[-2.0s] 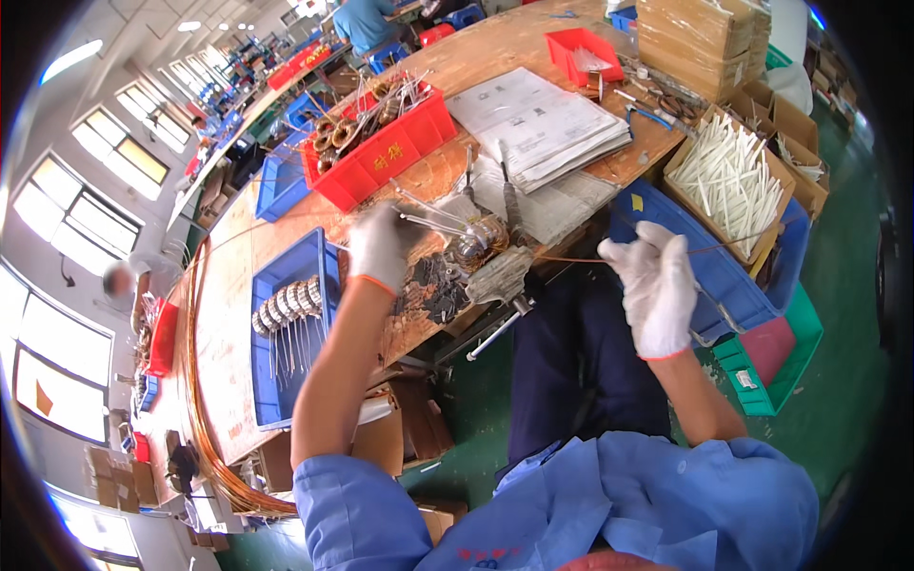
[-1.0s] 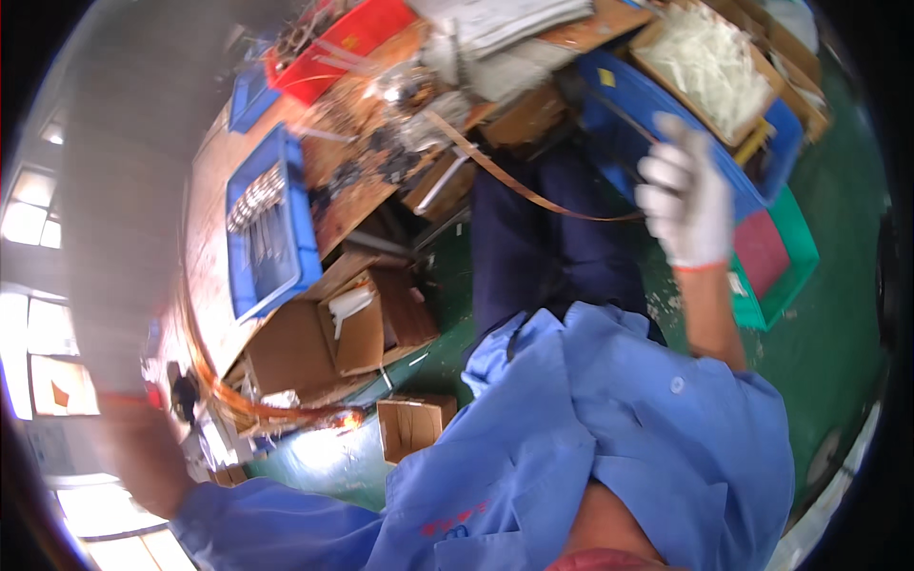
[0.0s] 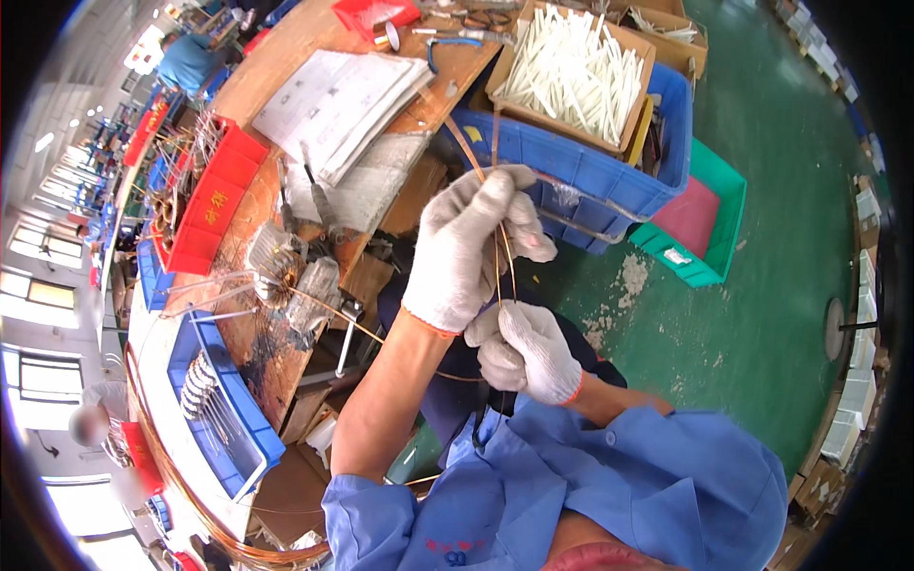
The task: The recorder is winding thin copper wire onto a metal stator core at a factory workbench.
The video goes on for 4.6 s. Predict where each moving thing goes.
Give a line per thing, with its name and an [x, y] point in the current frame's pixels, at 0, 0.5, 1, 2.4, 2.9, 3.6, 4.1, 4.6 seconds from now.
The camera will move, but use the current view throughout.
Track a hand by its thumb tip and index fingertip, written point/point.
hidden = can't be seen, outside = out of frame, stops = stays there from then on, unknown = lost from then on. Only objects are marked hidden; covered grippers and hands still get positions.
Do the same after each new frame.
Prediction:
long copper wire: [507, 271] [489, 258] [549, 332] [540, 251] [355, 276] [226, 304] [231, 253] [309, 248]
left hand: [502, 179]/[527, 179] [355, 106]/[388, 90] [434, 470]/[434, 466] [305, 268]/[285, 253] [327, 257]/[296, 248] [316, 258]/[297, 247] [316, 271]/[304, 262] [284, 284]/[304, 272]
right hand: [512, 305]/[476, 341] [505, 337]/[467, 363] [581, 209]/[559, 245] [675, 324]/[680, 312] [382, 326]/[368, 313] [192, 322]/[180, 296] [200, 234]/[196, 208] [213, 97]/[209, 82]

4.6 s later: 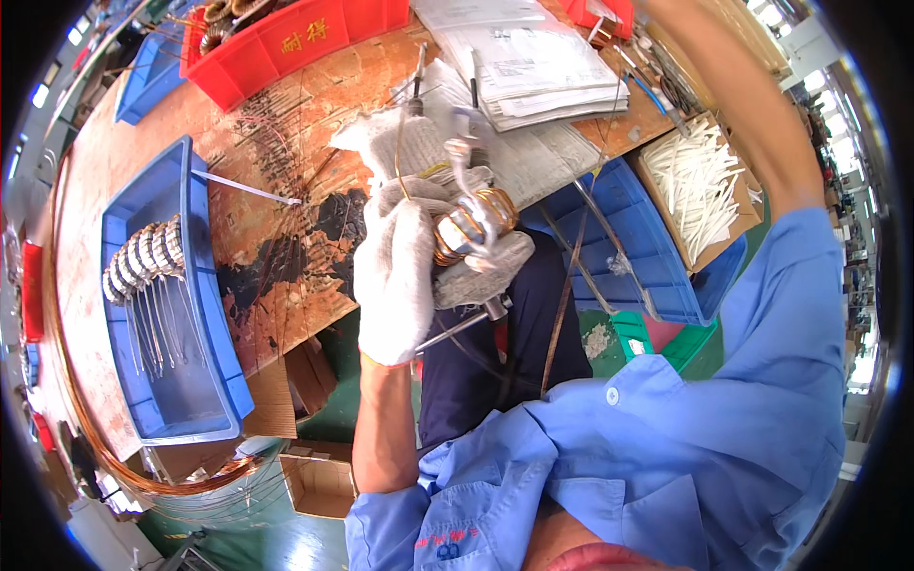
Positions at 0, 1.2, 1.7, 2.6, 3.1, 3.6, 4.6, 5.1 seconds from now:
long copper wire: [578, 236] [490, 369] [490, 369] [480, 371] [475, 378] [512, 252] [476, 273] [562, 342]
tape-wrapped hook tool: [416, 97] [572, 212] [639, 283] [516, 260] [529, 308] [609, 389] [575, 348] [659, 461]
left hand: [418, 216]/[442, 212] [388, 163]/[403, 149] [401, 142]/[401, 138] [345, 7]/[364, 7] [401, 247]/[431, 290] [398, 235]/[422, 280] outside [165, 99]/[131, 95]
right hand: outside [581, 234]/[581, 217] [626, 350]/[620, 327] [556, 310]/[534, 305] [565, 359]/[543, 360] [626, 424]/[612, 424] [566, 384]/[558, 395] [632, 470]/[628, 474]

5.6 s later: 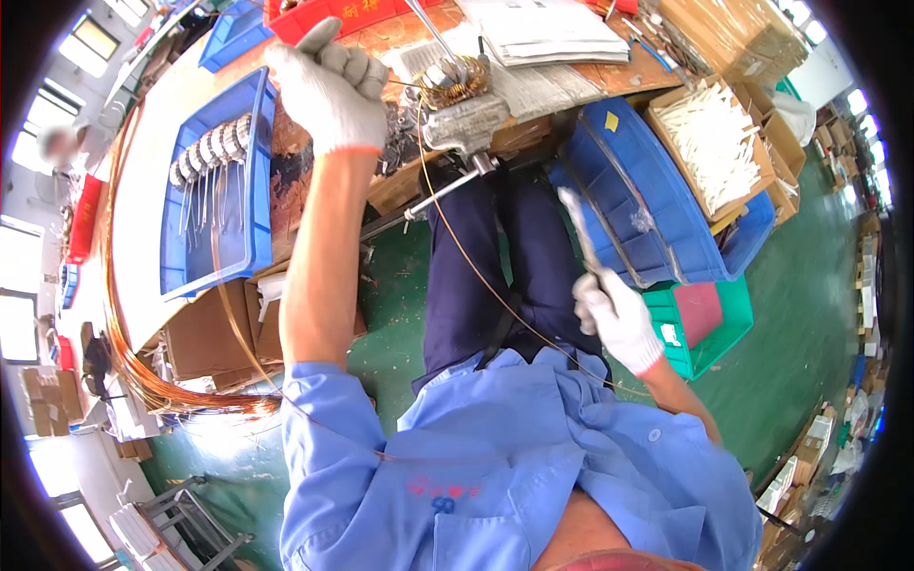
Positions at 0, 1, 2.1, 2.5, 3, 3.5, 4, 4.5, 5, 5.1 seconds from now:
long copper wire: [393, 83] [260, 343] [398, 61] [227, 290] [519, 248] [226, 220] [536, 269] [446, 33] [272, 81] [449, 129]
tape-wrapped hook tool: [593, 264] [480, 132] [528, 364] [488, 126] [576, 491] [466, 104] [610, 466] [515, 248] [498, 153] [522, 203]
left hand: [280, 47]/[343, 28] [341, 6]/[389, 4] [276, 22]/[332, 8] outside/[373, 11] [454, 94]/[412, 55] outside/[387, 7] [490, 126]/[449, 86] outside/[339, 14] outside/[379, 20] outside/[367, 21]
right hand: [590, 286]/[584, 298] [501, 161]/[493, 177] [593, 435]/[587, 430] [505, 165]/[511, 186] [617, 479]/[612, 465] [488, 141]/[485, 174] [642, 484]/[635, 472] [543, 285]/[540, 312] [511, 181]/[507, 216] [546, 245]/[543, 277]

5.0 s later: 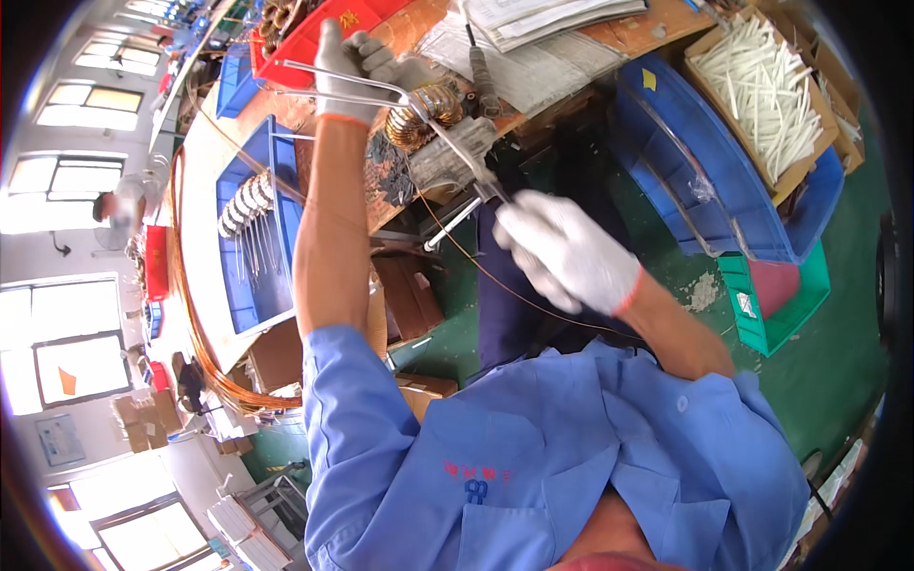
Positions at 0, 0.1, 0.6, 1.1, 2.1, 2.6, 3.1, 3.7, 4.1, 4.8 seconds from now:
long copper wire: [257, 164] [440, 151] [504, 322] [524, 299] [232, 307] [276, 236] [218, 245] [244, 205] [459, 217] [729, 147]
tape-wrapped hook tool: [488, 181] [522, 234] [621, 470] [628, 393] [478, 188] [436, 136] [546, 278] [445, 144] [589, 363] [519, 249]
left hand: [307, 27]/[346, 49] [286, 38]/[335, 55] outside [390, 97]/[427, 98] [264, 74]/[314, 62] [327, 36]/[357, 44] [262, 10]/[287, 16] outside/[375, 31] [131, 19]/[170, 22] outside
right hand: [506, 212]/[510, 248] [552, 279]/[553, 311] [646, 495]/[640, 486] [657, 429]/[645, 437] [501, 231]/[492, 262] [468, 168]/[445, 196] [561, 314]/[551, 339] [466, 187]/[461, 215] [618, 408]/[614, 421] [554, 291]/[548, 321]

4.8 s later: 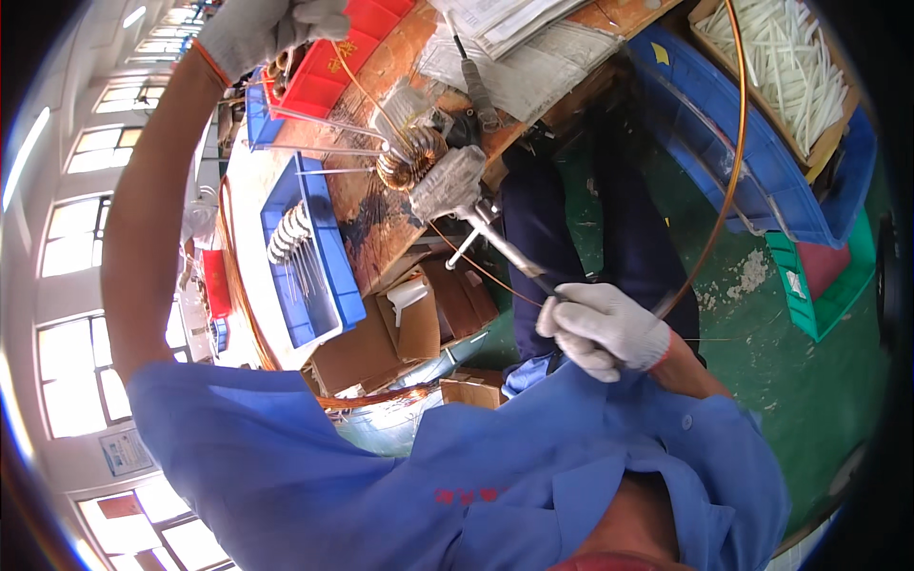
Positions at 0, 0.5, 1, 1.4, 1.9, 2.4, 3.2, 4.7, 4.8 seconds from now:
long copper wire: [740, 136] [403, 116] [645, 216] [538, 66] [442, 121] [440, 193] [378, 131] [539, 201] [539, 201]
tape-wrapped hook tool: [526, 268] [479, 221] [642, 322] [430, 189] [613, 337] [512, 279] [502, 243] hidden hidden
left hand: outside [383, 20]/[383, 49] [391, 18]/[373, 71] [342, 53]/[365, 74] outside/[499, 50] [324, 12]/[361, 17] [334, 44]/[369, 57] [445, 158]/[417, 110] [445, 158]/[416, 114]
right hand: [560, 308]/[557, 336] [508, 273]/[505, 302] [658, 361]/[647, 379] [448, 224]/[430, 258] [641, 372]/[633, 392] [555, 327]/[557, 366] [538, 293]/[536, 328] [578, 125]/[591, 126] [505, 66]/[530, 61]

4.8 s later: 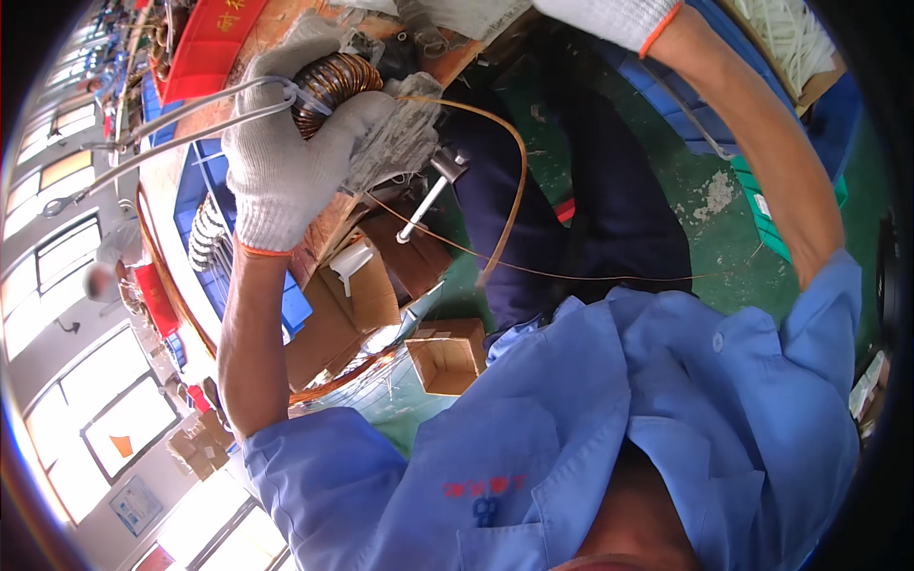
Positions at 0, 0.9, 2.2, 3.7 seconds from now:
long copper wire: [520, 146] [520, 146] [470, 7] [477, 374]
ring-shaped wound core with leads: [336, 91] [331, 98] [325, 100] [515, 458]
metal vise handle: [426, 204] [431, 194] [500, 122] hidden
left hand: [375, 101]/[326, 47] [379, 82]/[330, 46] [366, 100]/[313, 59] [468, 402]/[364, 268]
right hand: outside [413, 209]/[396, 215] outside [641, 224]/[646, 214]

